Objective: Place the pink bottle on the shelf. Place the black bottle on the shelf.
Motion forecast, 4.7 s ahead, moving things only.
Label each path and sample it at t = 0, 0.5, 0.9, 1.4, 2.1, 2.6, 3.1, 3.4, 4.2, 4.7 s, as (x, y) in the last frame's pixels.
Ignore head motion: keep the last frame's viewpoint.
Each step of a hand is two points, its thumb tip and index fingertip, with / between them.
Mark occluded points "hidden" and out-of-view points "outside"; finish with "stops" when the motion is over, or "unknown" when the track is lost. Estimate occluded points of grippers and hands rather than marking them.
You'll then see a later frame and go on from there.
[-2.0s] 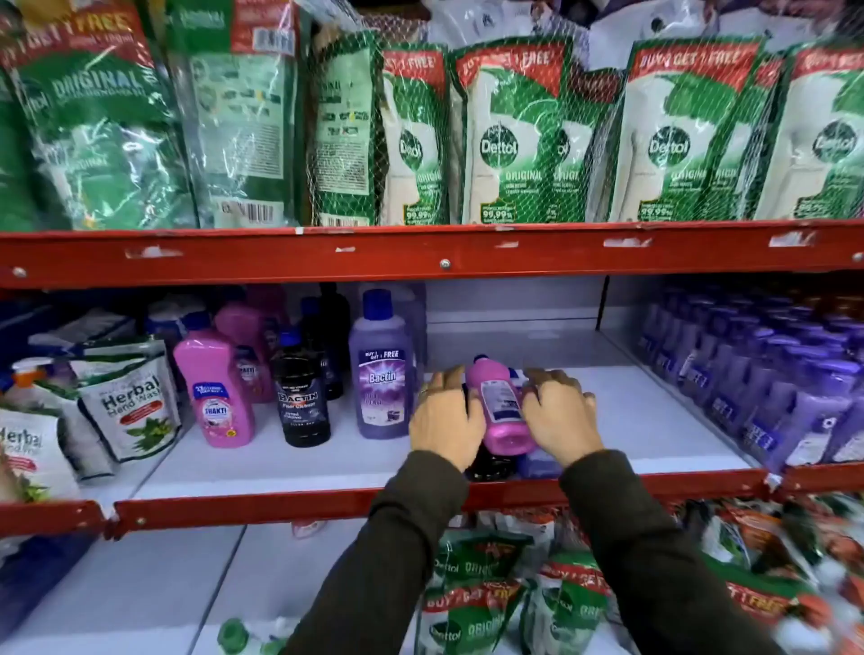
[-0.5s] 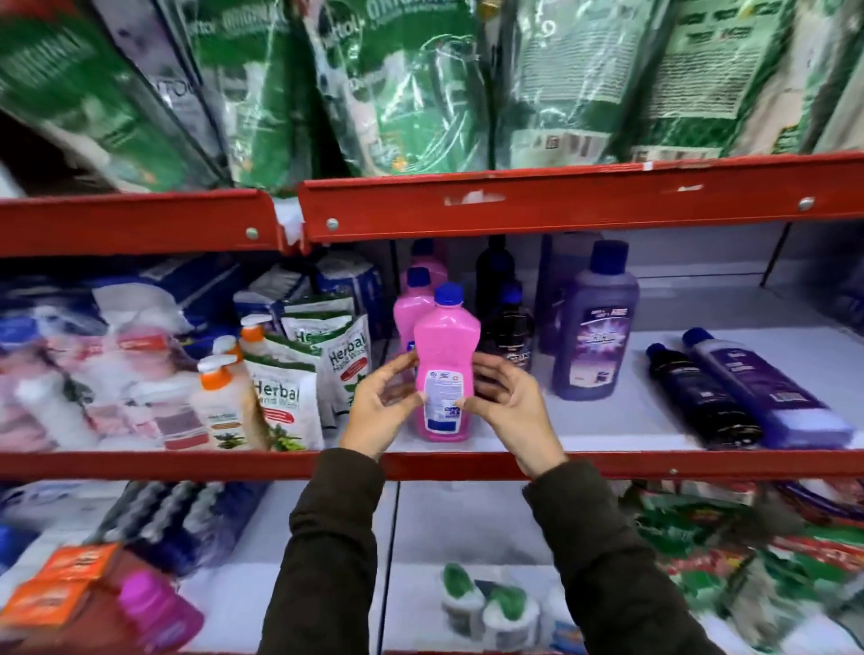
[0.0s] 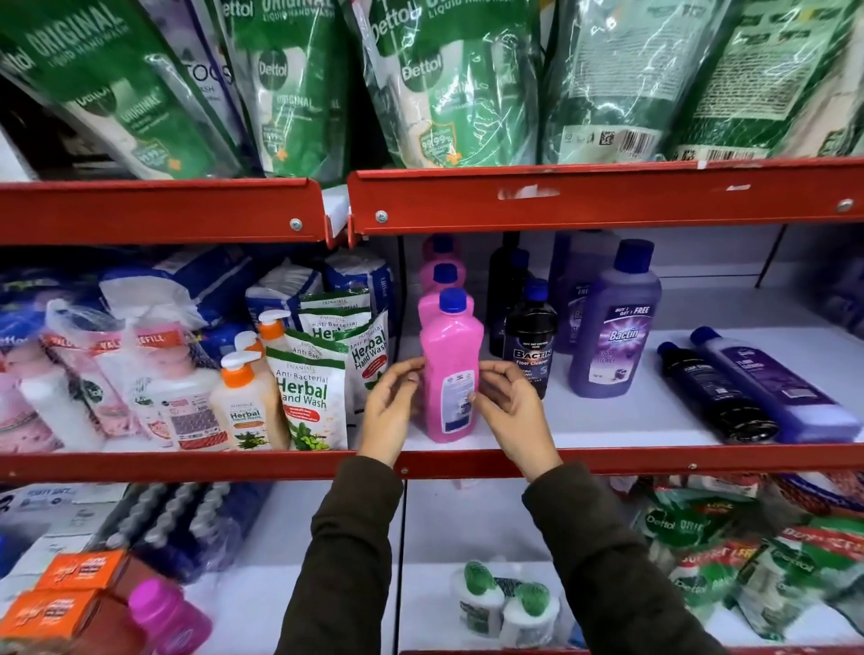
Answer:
black bottle with blue cap: (715, 396) (715, 396) (715, 396) (715, 396) (710, 395) (704, 395) (742, 365) (646, 359) (541, 376) (543, 378)
left hand: (415, 382)/(428, 363) (441, 395)/(429, 366) (407, 389)/(414, 368) (409, 388)/(391, 363) (707, 383)/(696, 392) (714, 390)/(672, 395) (734, 379)/(710, 351) (645, 382)/(627, 345) (512, 393)/(518, 372) (544, 396)/(520, 359)
right hand: (469, 398)/(477, 369) (449, 415)/(464, 380) (463, 399)/(463, 371) (491, 396)/(494, 363) (750, 386)/(746, 382) (751, 389)/(750, 379) (761, 396)/(764, 372) (669, 399)/(672, 361) (558, 405)/(579, 369) (558, 420)/(562, 377)

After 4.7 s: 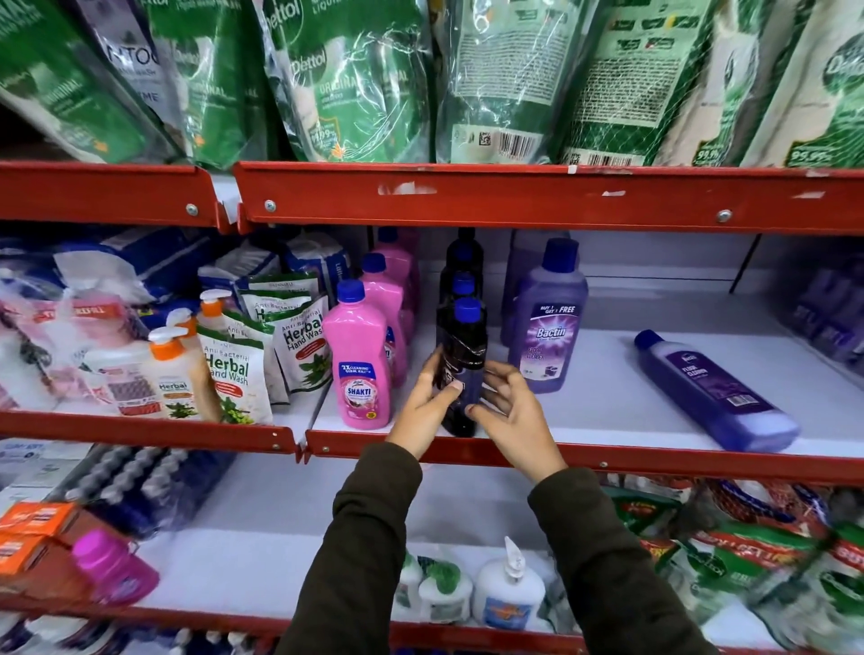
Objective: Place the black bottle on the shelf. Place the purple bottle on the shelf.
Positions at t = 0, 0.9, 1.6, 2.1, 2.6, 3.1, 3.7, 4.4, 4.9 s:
purple bottle with blue cap: (715, 394) (715, 394) (704, 393) (710, 384) (628, 357) (554, 358) (561, 359) stops
left hand: (458, 387)/(444, 350) (441, 387)/(419, 361) (684, 393)/(650, 387) (711, 366)/(705, 383) (617, 359)/(598, 342) (534, 371)/(520, 344) (540, 377)/(539, 355) (539, 385)/(531, 353) (518, 363)/(526, 344)
right hand: (471, 411)/(480, 370) (493, 393)/(495, 364) (735, 390)/(733, 381) (732, 372)/(729, 380) (656, 371)/(667, 343) (567, 382)/(589, 348) (596, 383)/(582, 362) (598, 381)/(599, 357) (618, 375)/(588, 355)

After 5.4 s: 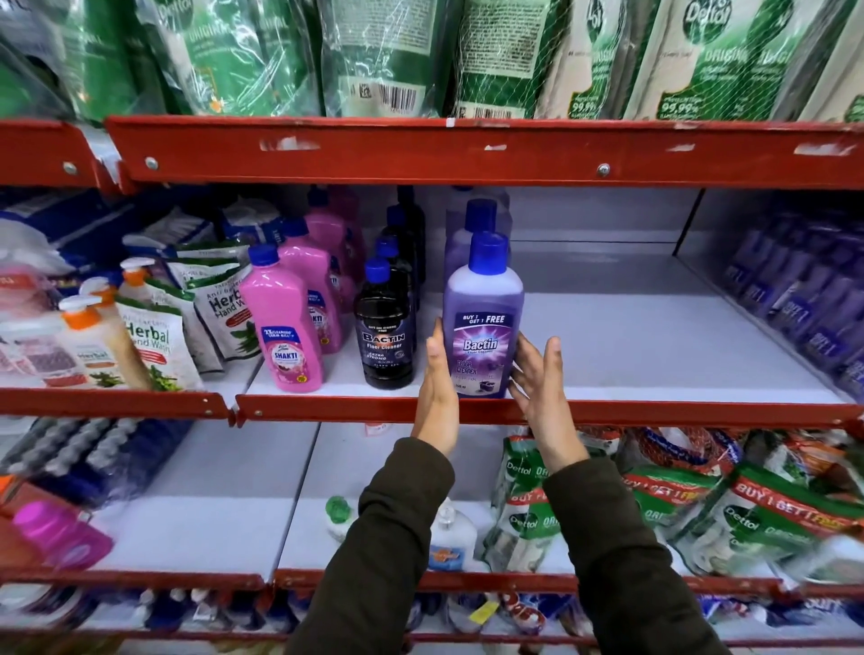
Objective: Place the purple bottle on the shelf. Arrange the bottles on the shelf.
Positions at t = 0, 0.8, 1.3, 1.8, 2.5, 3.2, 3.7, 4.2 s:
pink bottle with blue cap: (282, 323) (282, 323) (282, 323) (282, 323) (265, 330) stops
black bottle with blue cap: (385, 328) (383, 327) (382, 336) (382, 339) (382, 339) (382, 339) (376, 339) (362, 340)
left hand: (440, 330)/(449, 308) (323, 313)/(358, 293) (327, 331)/(348, 309) (235, 362)/(245, 329) (201, 336)/(248, 308) (202, 331)/(237, 312) (333, 358)/(341, 331) (337, 351)/(333, 326)
right hand: (549, 342)/(512, 328) (399, 321)/(398, 313) (389, 338)/(401, 321) (363, 382)/(353, 360) (282, 348)/(294, 322) (278, 345)/(295, 325) (403, 359)/(414, 337) (412, 367)/(421, 342)

